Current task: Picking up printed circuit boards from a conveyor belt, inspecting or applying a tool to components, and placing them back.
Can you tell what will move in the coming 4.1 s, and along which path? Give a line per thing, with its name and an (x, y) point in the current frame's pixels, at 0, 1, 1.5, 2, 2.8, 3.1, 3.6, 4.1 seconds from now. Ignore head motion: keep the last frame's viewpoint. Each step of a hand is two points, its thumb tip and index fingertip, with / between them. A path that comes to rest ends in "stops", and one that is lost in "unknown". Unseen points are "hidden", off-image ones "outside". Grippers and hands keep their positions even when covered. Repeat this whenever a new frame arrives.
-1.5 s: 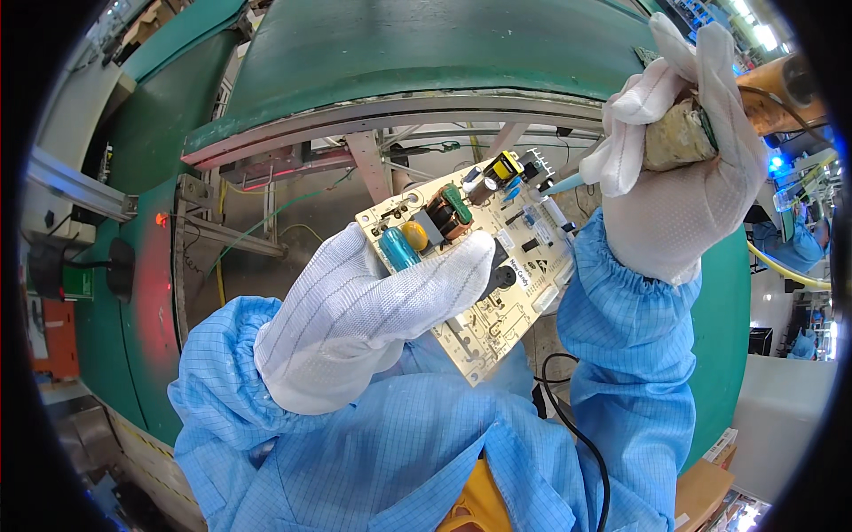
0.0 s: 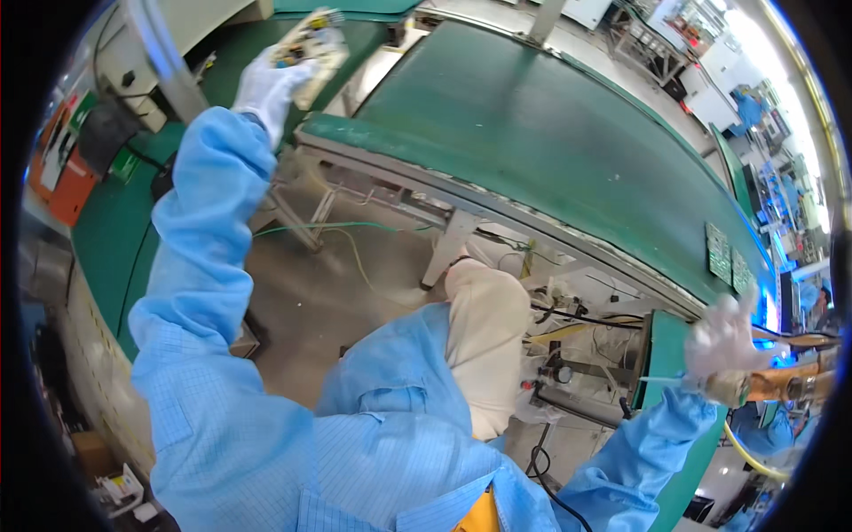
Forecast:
printed circuit board: (309, 56) (240, 73) (218, 81) stops
printed circuit board: (719, 253) (712, 240) (642, 206) (562, 146) (264, 218) (200, 218) (186, 220) (181, 216)
glue dispenser with blue nozzle: (728, 387) (728, 387) (728, 387) (728, 387) (719, 374) (734, 366) (732, 354) (732, 358)
left hand: (313, 61)/(308, 50) (255, 72)/(264, 52) (614, 201)/(643, 168) (568, 146)/(563, 138) (228, 227)/(246, 183) (175, 233)/(196, 212) (161, 233)/(180, 217) (150, 230)/(167, 211)
right hand: (767, 325)/(731, 284) (717, 270)/(719, 259) (645, 227)/(655, 215) (807, 319)/(762, 249) (788, 352)/(772, 271) (753, 340)/(781, 279) (762, 338)/(778, 286) (763, 334)/(766, 276)

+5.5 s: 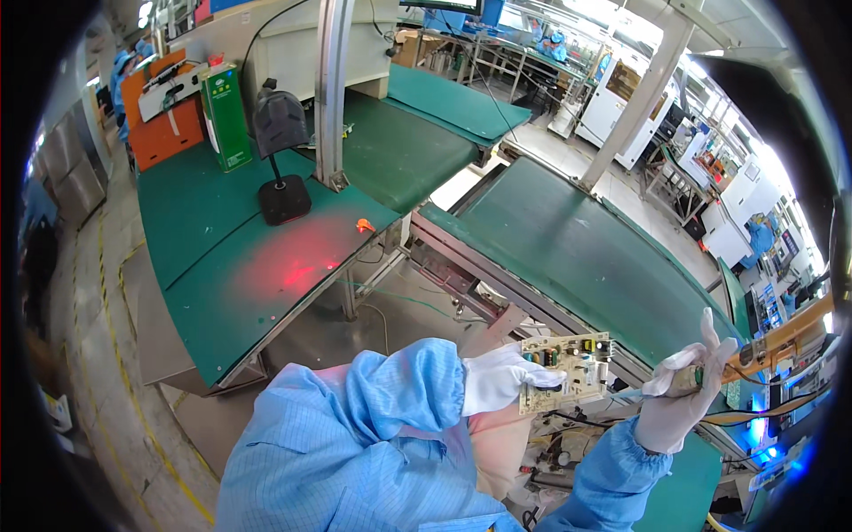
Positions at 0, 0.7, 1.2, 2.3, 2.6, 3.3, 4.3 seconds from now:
printed circuit board: (564, 371) (572, 403) (569, 411) (571, 409) (566, 411) (573, 404) (566, 386)
left hand: (561, 380)/(572, 363) (568, 413)/(571, 403) (554, 430)/(567, 421) (568, 413)/(575, 400) (560, 409)/(565, 396) (565, 394)/(572, 384) (545, 370)/(554, 364)
right hand: (728, 358)/(713, 314) (715, 356)/(695, 305) (714, 360)/(701, 317) (724, 355)/(699, 315) (722, 354)/(693, 316) (715, 362)/(691, 324) (704, 356)/(689, 325)

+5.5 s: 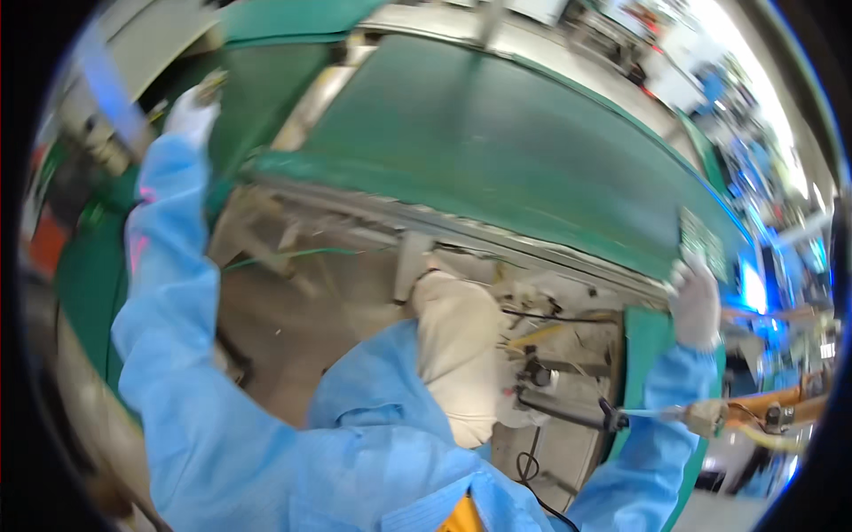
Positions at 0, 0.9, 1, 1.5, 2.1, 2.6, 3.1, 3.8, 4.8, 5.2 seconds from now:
printed circuit board: (209, 88) (177, 114) stops
printed circuit board: (696, 239) (668, 210) (655, 204) (578, 192) (359, 237) (172, 291) (141, 276) (130, 262) (497, 367) (492, 386)
glue dispenser with blue nozzle: (706, 418) (706, 418) (706, 418) (706, 418) (706, 418) (703, 373) (697, 348) (698, 346) (670, 368) (674, 357)
left hand: (215, 103)/(214, 89) (497, 137)/(506, 103) (546, 184)/(561, 140) (551, 205)/(572, 166) (320, 242)/(348, 217) (153, 297)/(170, 263) (124, 284)/(136, 255) (108, 271)/(119, 246) (480, 379)/(498, 340) (495, 400)/(506, 355)
right hand: (697, 251)/(686, 252) (667, 232)/(668, 217) (656, 222)/(653, 212) (688, 207)/(623, 188) (788, 386)/(771, 285) (766, 354)/(761, 277) (752, 323)/(745, 254) (741, 328)/(726, 269) (758, 347)/(717, 253) (751, 352)/(733, 242)

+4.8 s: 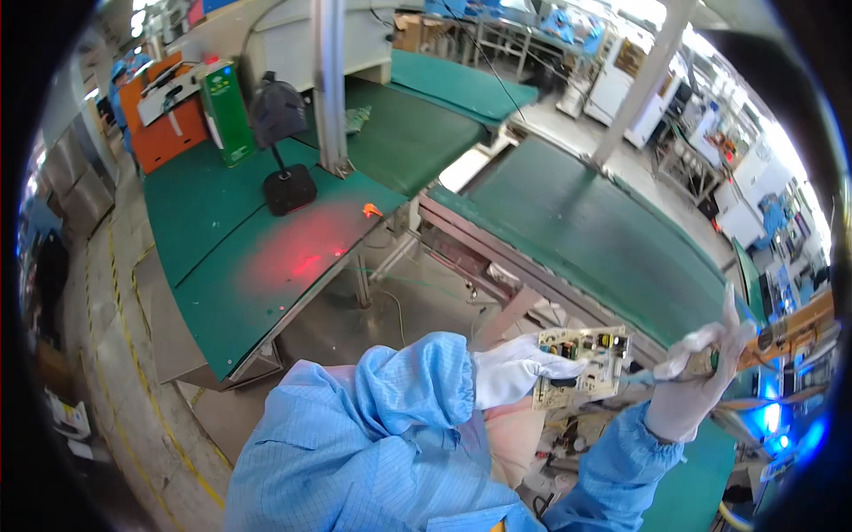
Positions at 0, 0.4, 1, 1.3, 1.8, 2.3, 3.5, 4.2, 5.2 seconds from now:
printed circuit board: (582, 366) (590, 366) (591, 380) (591, 378) (589, 381) (593, 388) (595, 375) (576, 368) hidden
glue dispenser with blue nozzle: (695, 364) (700, 346) (700, 358) (701, 356) (704, 352) hidden hidden (704, 370) (696, 287)
left hand: (571, 369)/(583, 352) (581, 381)/(585, 365) (579, 403)/(584, 385) (580, 399)/(585, 384) (557, 386)/(569, 376) (550, 406)/(564, 387) (555, 363)/(567, 360) (532, 340)/(547, 338) unknown
right hand: (747, 334)/(722, 291) (738, 320)/(727, 277) (731, 330)/(712, 296) (746, 346)/(713, 298) (737, 345)/(722, 309) unknown

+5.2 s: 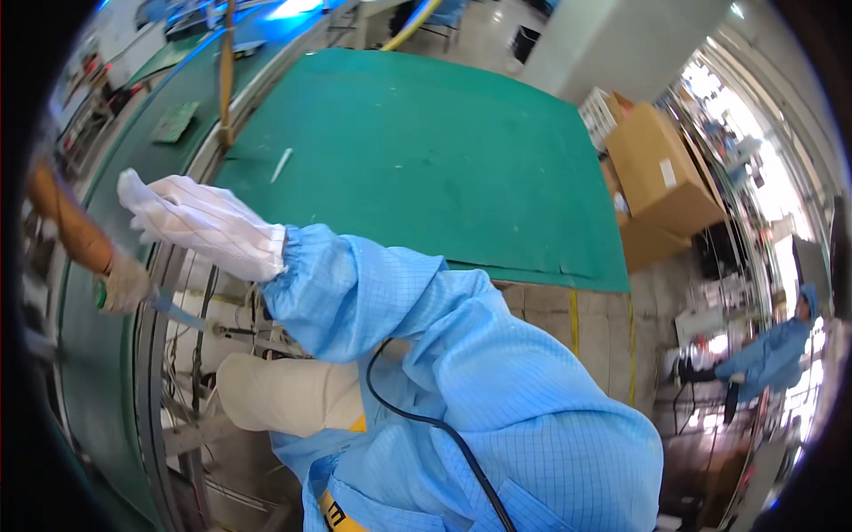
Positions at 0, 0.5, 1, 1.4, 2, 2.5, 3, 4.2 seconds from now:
printed circuit board: (174, 122) (174, 122) (174, 122) (174, 122) (174, 122) (174, 122) (174, 122) (115, 295)
right hand: (149, 215)/(146, 215) (272, 240)/(289, 204) (265, 242)/(279, 222) (251, 245)/(265, 212) (251, 243)/(267, 211) (277, 240)/(281, 198) (197, 139)/(176, 123) (113, 308)/(115, 306)

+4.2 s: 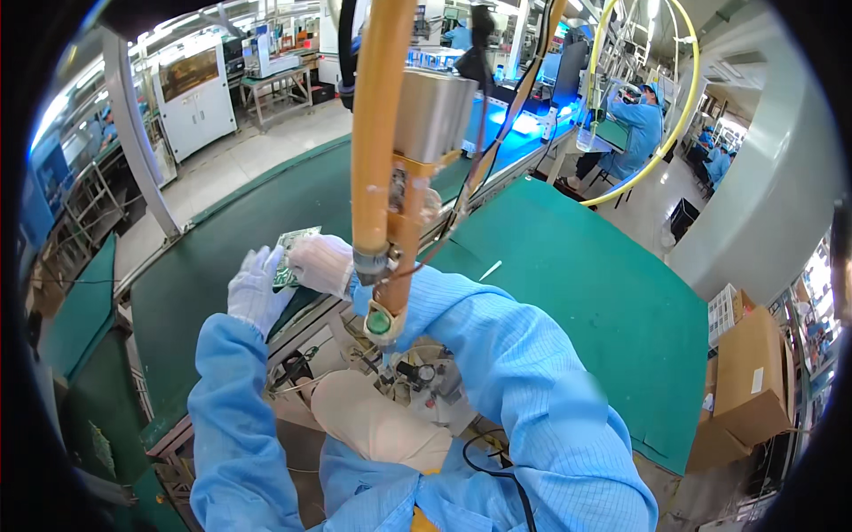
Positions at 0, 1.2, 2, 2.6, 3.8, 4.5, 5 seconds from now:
printed circuit board: (293, 257) (234, 264) (262, 420) outside (196, 514) (343, 365) (370, 391)
glue dispenser with blue nozzle: (382, 322) (382, 322) (360, 317) (376, 269) (339, 311) (334, 340) (307, 344)
left hand: (285, 292)/(276, 248) (205, 268)/(212, 260) (257, 468)/(246, 434) outside outside/(185, 511) (319, 418)/(320, 386) (335, 435)/(345, 410)
right hand: (299, 269)/(300, 269) (450, 258)/(378, 198) (342, 256)/(320, 221) (364, 225)/(341, 197) (321, 246)/(306, 198) (309, 284)/(293, 232) (283, 297)/(262, 248)

